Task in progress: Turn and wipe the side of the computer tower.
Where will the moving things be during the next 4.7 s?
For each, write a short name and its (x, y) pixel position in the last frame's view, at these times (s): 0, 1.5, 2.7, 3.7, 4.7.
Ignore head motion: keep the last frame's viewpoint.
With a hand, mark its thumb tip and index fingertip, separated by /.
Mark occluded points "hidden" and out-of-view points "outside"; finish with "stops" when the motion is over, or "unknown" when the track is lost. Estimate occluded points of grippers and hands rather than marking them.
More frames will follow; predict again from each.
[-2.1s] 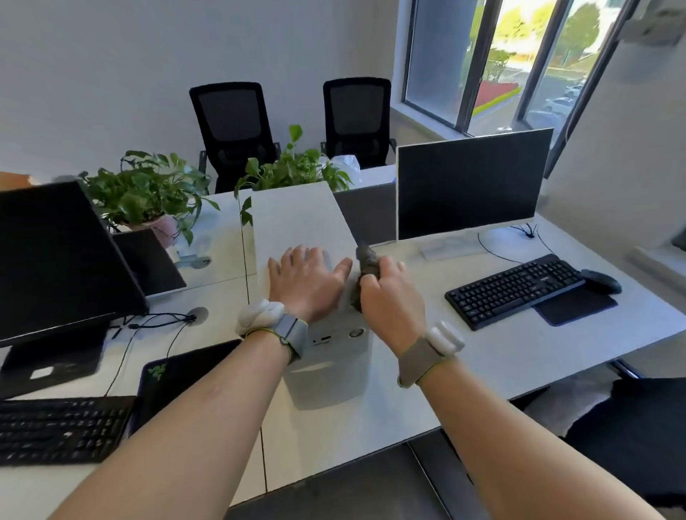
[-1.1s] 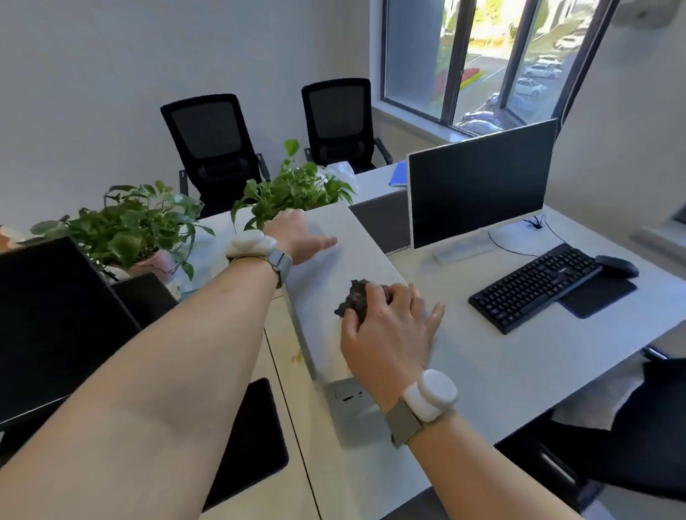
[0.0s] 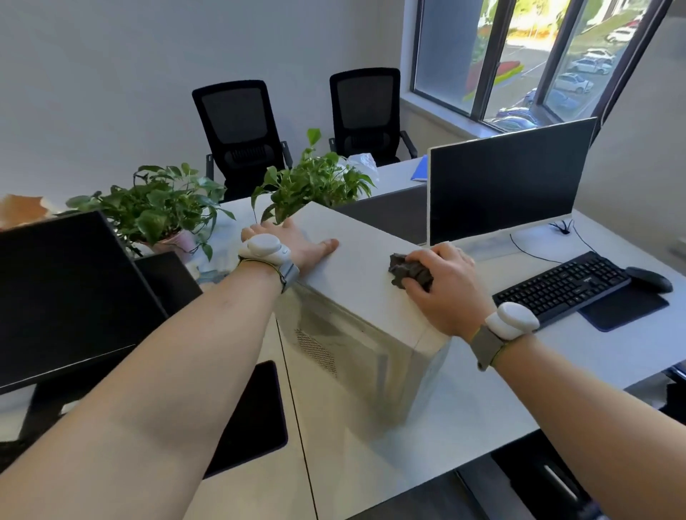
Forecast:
white computer tower: (354, 300) (394, 326) (388, 321) stops
dark gray cloth: (409, 271) (428, 287) (452, 278) (452, 325) (481, 322)
left hand: (340, 243)/(283, 231) (348, 289)/(315, 273) (324, 284)/(315, 280) (327, 287)/(315, 279) (328, 288)/(319, 283)
right hand: (407, 280)/(409, 260) (419, 286)/(426, 288) (453, 276)/(453, 269) (458, 295)/(456, 301) (492, 297)/(491, 290)

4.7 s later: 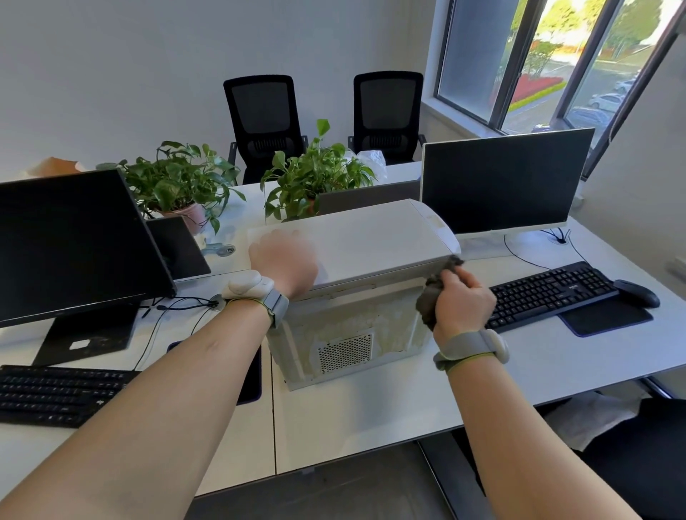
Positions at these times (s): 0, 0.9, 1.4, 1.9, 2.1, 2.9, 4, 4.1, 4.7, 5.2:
dark gray cloth: (434, 295) (389, 303) (361, 315) (346, 321) (348, 310) (304, 326) (324, 319) (350, 312) (319, 302) (341, 298)
left hand: (301, 251)/(295, 248) (298, 250)/(291, 246) (298, 251)/(290, 245) (296, 251)/(291, 245) (299, 248)/(291, 240) (289, 238)/(288, 227) (288, 231)/(290, 224) (288, 231)/(289, 224) (292, 234)/(293, 224) (295, 233)/(295, 226)
right hand: (446, 273)/(446, 266) (404, 277)/(402, 277) (365, 289)/(367, 284) (346, 294)/(348, 287) (353, 285)/(354, 280) (303, 303)/(300, 296) (330, 305)/(321, 303) (351, 307)/(345, 299) (321, 287)/(337, 300) (327, 295)/(347, 300)

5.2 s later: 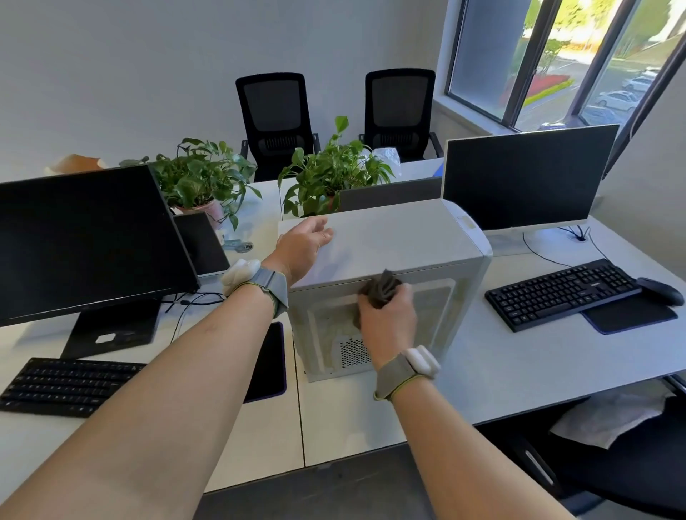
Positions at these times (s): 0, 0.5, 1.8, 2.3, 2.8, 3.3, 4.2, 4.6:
dark gray cloth: (377, 292) (331, 303) (437, 283) (467, 293) (466, 310) (457, 319) (465, 284) (465, 291)
left hand: (334, 227)/(328, 220) (315, 220)/(320, 216) (368, 260)/(347, 236) (370, 260)/(344, 237) (397, 241)/(382, 224) (395, 245)/(413, 232) stops
right hand: (364, 289)/(383, 293) (320, 295)/(334, 301) (437, 284)/(445, 282) (470, 292)/(476, 286) (472, 309)/(476, 304) (464, 316)/(471, 316) (473, 274)/(478, 274) (477, 276)/(480, 277)

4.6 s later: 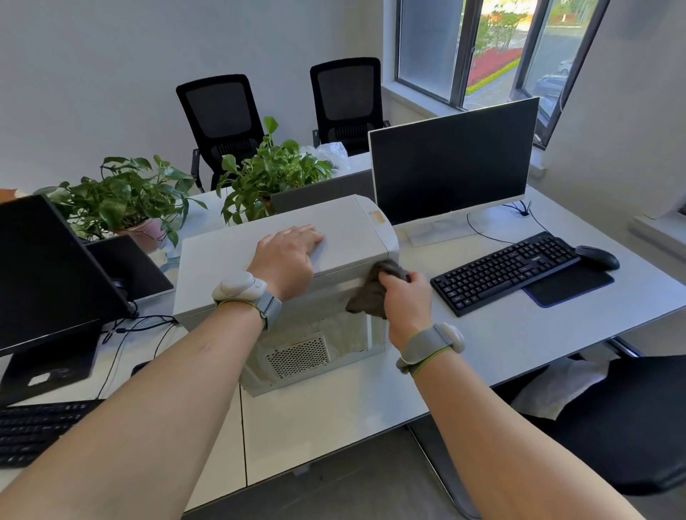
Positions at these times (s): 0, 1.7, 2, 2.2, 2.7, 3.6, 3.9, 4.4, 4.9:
dark gray cloth: (374, 289) (394, 303) (380, 313) (390, 277) (383, 282) (385, 349) (385, 318) (380, 362) (382, 311)
left hand: (298, 255)/(322, 233) (301, 252)/(320, 236) (300, 253)/(321, 237) (302, 253)/(322, 236) (301, 252)/(321, 235) (360, 233)/(350, 225) stops
right hand: (384, 273)/(388, 273) (395, 305)/(397, 299) (386, 308)/(392, 305) (392, 278)/(394, 273) (387, 278)/(391, 273) (388, 343)/(390, 340) (390, 319)/(394, 310) (387, 352)/(391, 350) (394, 313)/(394, 309)

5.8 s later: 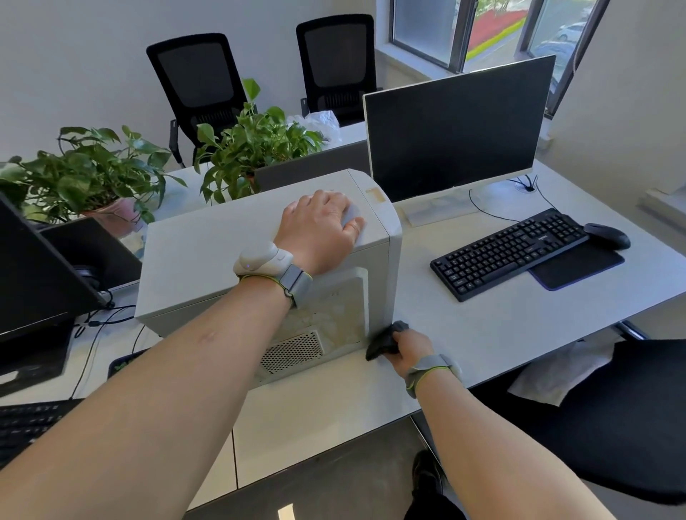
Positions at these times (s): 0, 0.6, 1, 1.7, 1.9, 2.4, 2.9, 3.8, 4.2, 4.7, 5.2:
dark gray cloth: (385, 340) (409, 217) (383, 299) (384, 298) (380, 326) (375, 273) (370, 342) (360, 351) (353, 326) (366, 303) (358, 282)
left hand: (357, 214)/(346, 208) (355, 214)/(345, 210) (357, 215)/(345, 208) (357, 214)/(345, 207) (358, 214)/(346, 209) (357, 215)/(346, 208) (358, 213)/(346, 208) (357, 213)/(346, 208) (358, 214)/(346, 207) (357, 216)/(345, 204) (348, 203)/(351, 202)
right hand: (383, 328)/(401, 327) (436, 230)/(425, 206) (395, 299)/(395, 292) (398, 300)/(410, 289) (392, 330)/(392, 325) (374, 266)/(383, 265) (384, 345)/(372, 334) (365, 355)/(361, 355) (360, 322)/(358, 321) (366, 321)/(370, 310) (360, 303)/(361, 280)

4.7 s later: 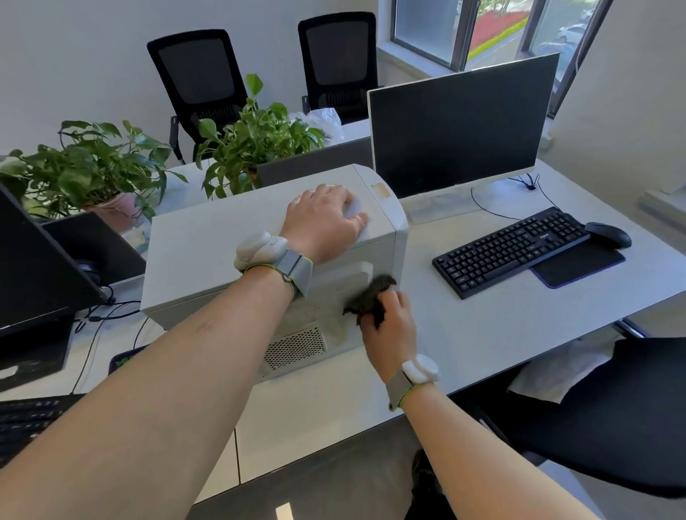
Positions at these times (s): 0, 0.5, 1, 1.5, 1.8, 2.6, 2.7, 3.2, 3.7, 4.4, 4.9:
dark gray cloth: (370, 298) (363, 277) (359, 276) (390, 248) (377, 303) (333, 296) (355, 328) (347, 279) (369, 306) (350, 353) (363, 296)
left hand: (363, 211)/(350, 199) (354, 197)/(356, 197) (351, 196)/(356, 200) (355, 201)/(358, 202) (355, 201)/(358, 203) (343, 196)/(350, 197) (342, 196)/(350, 198) (344, 197)/(350, 197) (343, 198)/(350, 199) (341, 201)/(349, 204) (337, 200)/(342, 202)
right hand: (370, 316)/(374, 306) (365, 298)/(366, 275) (367, 285)/(366, 267) (398, 258)/(399, 241) (388, 302)/(389, 286) (350, 304)/(345, 293) (372, 336)/(365, 323) (354, 287)/(363, 273) (374, 308)/(383, 305) (359, 342)/(360, 346) (357, 303)/(366, 302)

